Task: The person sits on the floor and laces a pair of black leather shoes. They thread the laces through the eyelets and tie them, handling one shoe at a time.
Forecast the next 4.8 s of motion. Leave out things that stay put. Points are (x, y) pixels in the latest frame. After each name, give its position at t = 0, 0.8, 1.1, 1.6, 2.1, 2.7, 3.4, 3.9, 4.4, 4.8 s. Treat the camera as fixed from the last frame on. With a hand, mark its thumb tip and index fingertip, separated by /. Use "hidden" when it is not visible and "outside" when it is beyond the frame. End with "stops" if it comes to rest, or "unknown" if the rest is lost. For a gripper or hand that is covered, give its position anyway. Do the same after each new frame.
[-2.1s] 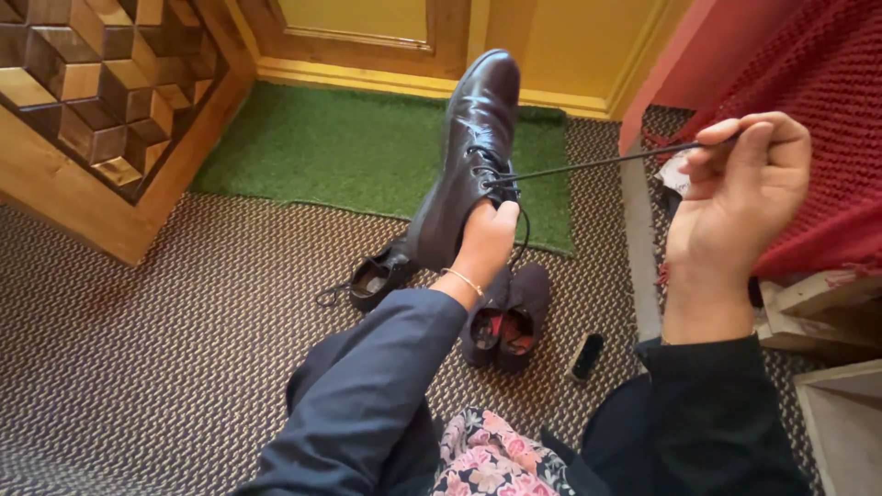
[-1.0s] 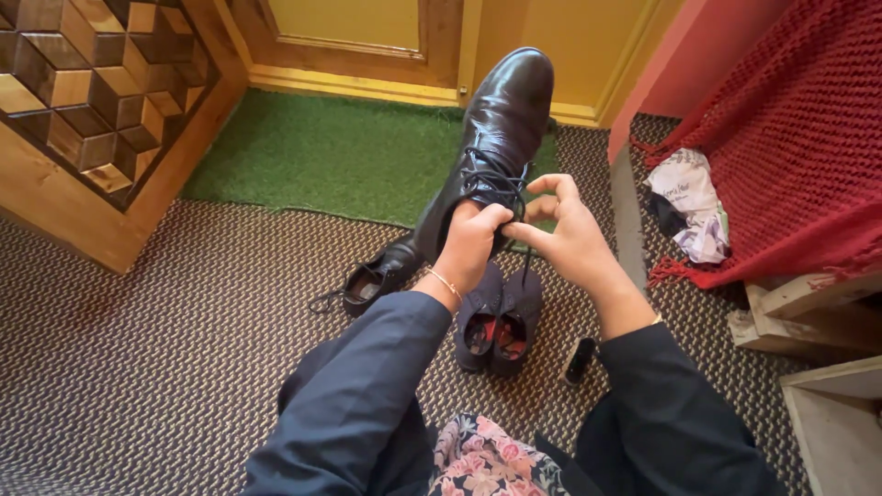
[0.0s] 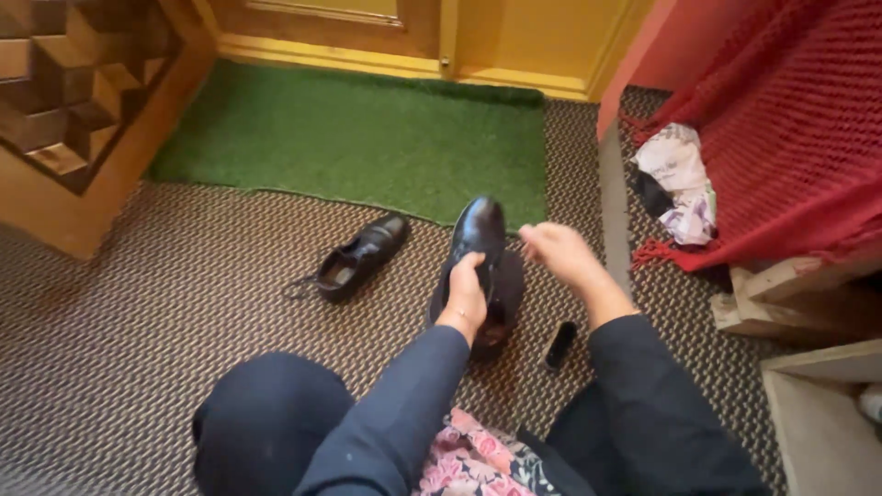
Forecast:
black leather shoe: (473, 245) (497, 275) (497, 282) (486, 292) stops
black shoelace: hidden hidden hidden (482, 264) hidden hidden (492, 290) (489, 279) stops
left hand: (480, 255)/(490, 255) (498, 282)/(493, 263) (500, 278)/(495, 291) (482, 252)/(476, 248) (488, 251)/(482, 259) (489, 274)/(497, 277) (441, 274)/(445, 272) (484, 256)/(482, 249) (494, 256)/(492, 241) (466, 260)/(463, 249)
right hand: (524, 231)/(525, 249) (510, 264)/(513, 255) (509, 254)/(511, 236) (482, 284)/(481, 281) (496, 261)/(484, 276) (498, 271)/(502, 262) (534, 317)/(545, 316) (494, 279)/(495, 285) (488, 281)/(488, 277) (494, 274)/(493, 280)

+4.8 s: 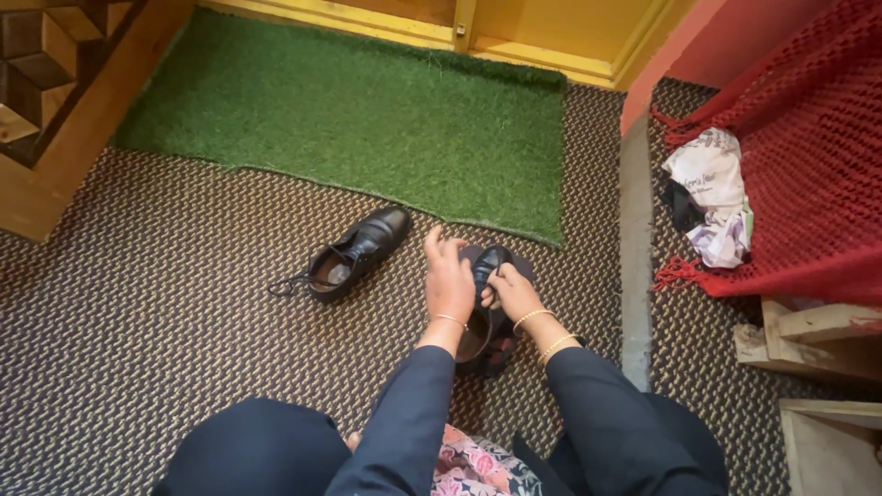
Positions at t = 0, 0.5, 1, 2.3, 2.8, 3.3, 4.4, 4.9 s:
black shoelace: (481, 285) hidden hidden (487, 298) (487, 299) (489, 302) (483, 299) (481, 294)
left hand: (462, 264)/(460, 251) (487, 293)/(483, 280) (478, 289)/(488, 274) (477, 286)/(478, 286) (466, 285)/(466, 285) (467, 291)/(454, 293) (452, 282)/(442, 287) (462, 280)/(446, 283)
right hand: (492, 276)/(491, 282) (494, 278)/(492, 281) (494, 289)/(507, 270) (498, 313)/(503, 306) (514, 326)/(519, 320) (511, 338)/(519, 343) (511, 333)/(516, 326) (501, 296)/(506, 302)

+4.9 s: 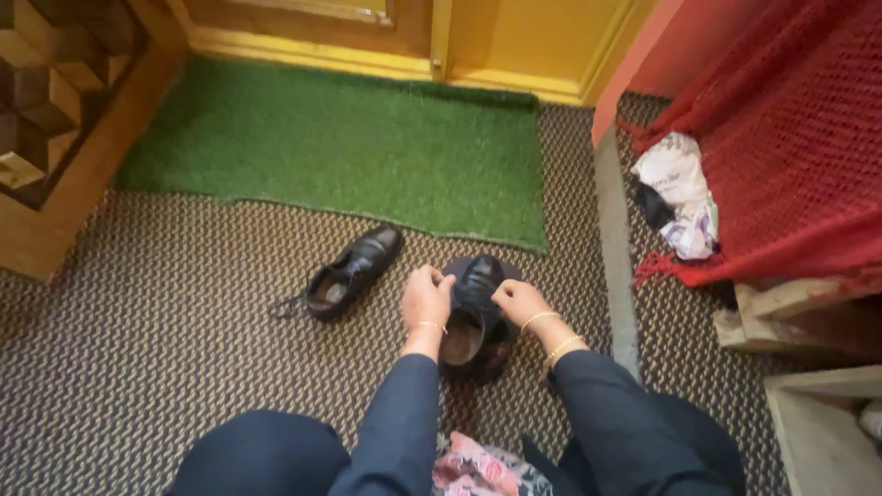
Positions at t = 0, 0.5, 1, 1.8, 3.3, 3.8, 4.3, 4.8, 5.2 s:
black leather shoe: (471, 311) (471, 311) (471, 311) (471, 311) (471, 311) (471, 311) (471, 311) (471, 311) (478, 293)
black shoelace: (473, 293) (478, 285) (474, 287) (481, 293) (474, 296) (476, 298) (474, 300) (473, 296) (550, 273)
left hand: (453, 280)/(439, 284) (482, 279)/(467, 280) (460, 272)/(459, 262) (479, 303)/(477, 297) (470, 292)/(471, 297) (475, 294)/(472, 300) (464, 284)/(458, 287) (454, 285)/(445, 292) (406, 279)/(404, 285)
right hand: (493, 295)/(497, 301) (480, 296)/(480, 291) (483, 286)/(479, 294) (484, 291)/(497, 280) (479, 302)/(482, 296) (483, 309)/(489, 308) (484, 326)/(491, 321) (468, 330)/(498, 350) (502, 313)/(511, 314)

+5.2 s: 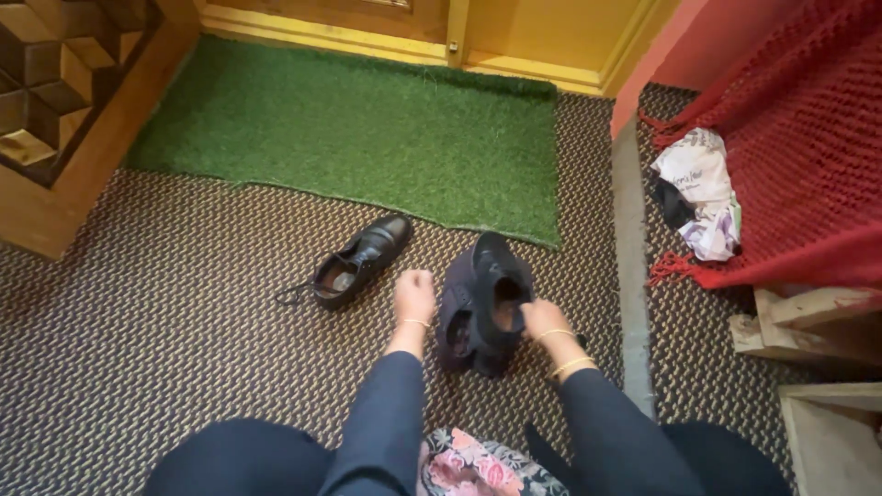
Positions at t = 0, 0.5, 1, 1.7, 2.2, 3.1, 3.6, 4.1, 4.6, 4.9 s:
black leather shoe: (498, 291) (575, 290) (566, 284) (623, 387) stops
black leather shoe: (361, 260) (342, 246) (337, 236) (466, 209) (458, 139) (488, 180) (580, 233) (496, 195) (502, 210) (510, 212)
black shoelace: (292, 293) (292, 293) (292, 293) (420, 184) (615, 56) (670, 183) (610, 183) (639, 181) (802, 264) (771, 291)
left hand: (426, 272)/(424, 279) (313, 241)/(318, 248) (323, 223)/(328, 223) (539, 213)/(527, 187) (449, 101)/(425, 104) (472, 154)/(475, 134) (595, 220)/(571, 181) (508, 184)/(493, 160) (478, 178)/(468, 167) (484, 183)/(475, 173)
right hand: (521, 313)/(529, 313) (597, 312)/(600, 316) (573, 309)/(603, 296) (471, 211)/(488, 186) outside (695, 148)/(656, 143) (629, 166)/(620, 149) (853, 151)/(834, 139) (871, 131)/(873, 127) (818, 148)/(859, 129)

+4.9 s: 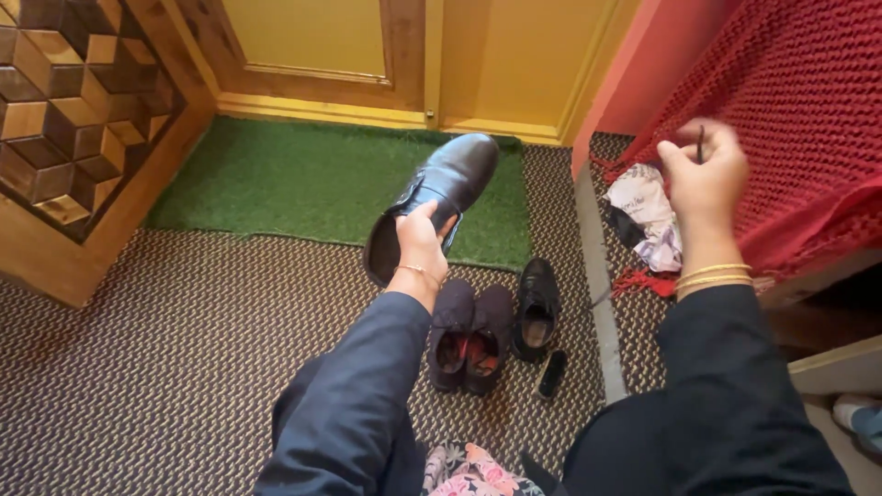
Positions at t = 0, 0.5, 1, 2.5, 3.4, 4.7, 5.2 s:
black leather shoe: (436, 200) (441, 200) (457, 187) (479, 181) (477, 182) (474, 199) (472, 202)
black shoelace: (648, 251) (618, 223) hidden (479, 259) (481, 277) (506, 193) (507, 198)
left hand: (432, 200)/(426, 196) (436, 200)/(432, 196) (441, 194)/(450, 187) (468, 211)/(469, 194) (475, 210)/(467, 194) (488, 213)/(490, 202) (498, 218)/(499, 208)
right hand: (666, 147)/(691, 132) (674, 117)/(666, 121) (510, 218)/(500, 223) (495, 226)/(507, 211) (488, 227)/(493, 219) (506, 199)/(510, 189) (505, 204)/(511, 198)

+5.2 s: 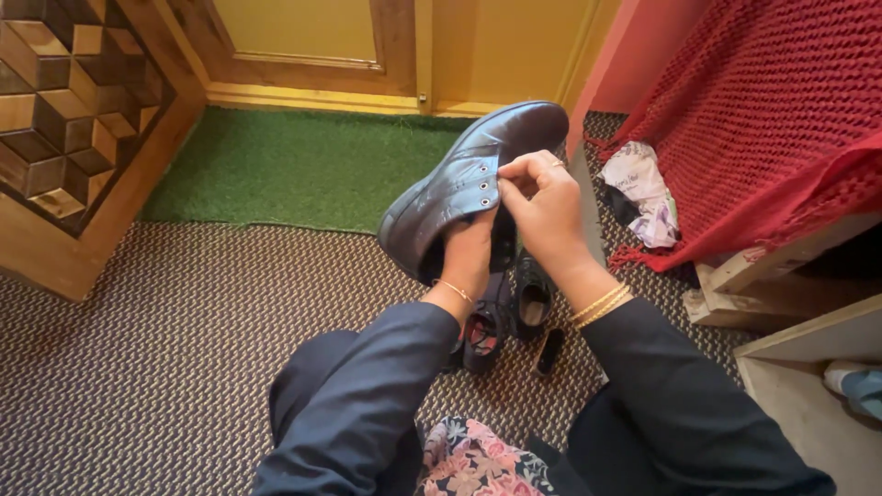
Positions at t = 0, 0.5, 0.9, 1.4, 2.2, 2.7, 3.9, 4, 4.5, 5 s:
black leather shoe: (466, 182) (467, 178) (470, 176) (461, 187) (464, 200) (453, 180) (474, 189) (476, 190) (484, 193) (482, 196)
black shoelace: (500, 176) (495, 171) (493, 164) (482, 165) (514, 174) (554, 144) (472, 253) (473, 254) (481, 262) (481, 265)
left hand: (492, 197)/(492, 187) (492, 193)/(500, 185) (497, 196)/(504, 192) (499, 202)/(498, 202) (506, 226)/(497, 213) (448, 177)/(447, 173) (451, 184)/(461, 187) (451, 184)/(461, 186) (460, 188)/(467, 191) (462, 190)/(466, 194)
right hand: (499, 181)/(504, 176) (497, 178)/(524, 166) (499, 176)/(523, 169) (511, 170)/(505, 155) (540, 137)/(542, 138) (713, 124)/(712, 128) (485, 235)/(466, 228) (485, 238)/(467, 230) (486, 247)/(465, 238) (484, 255)/(462, 249)

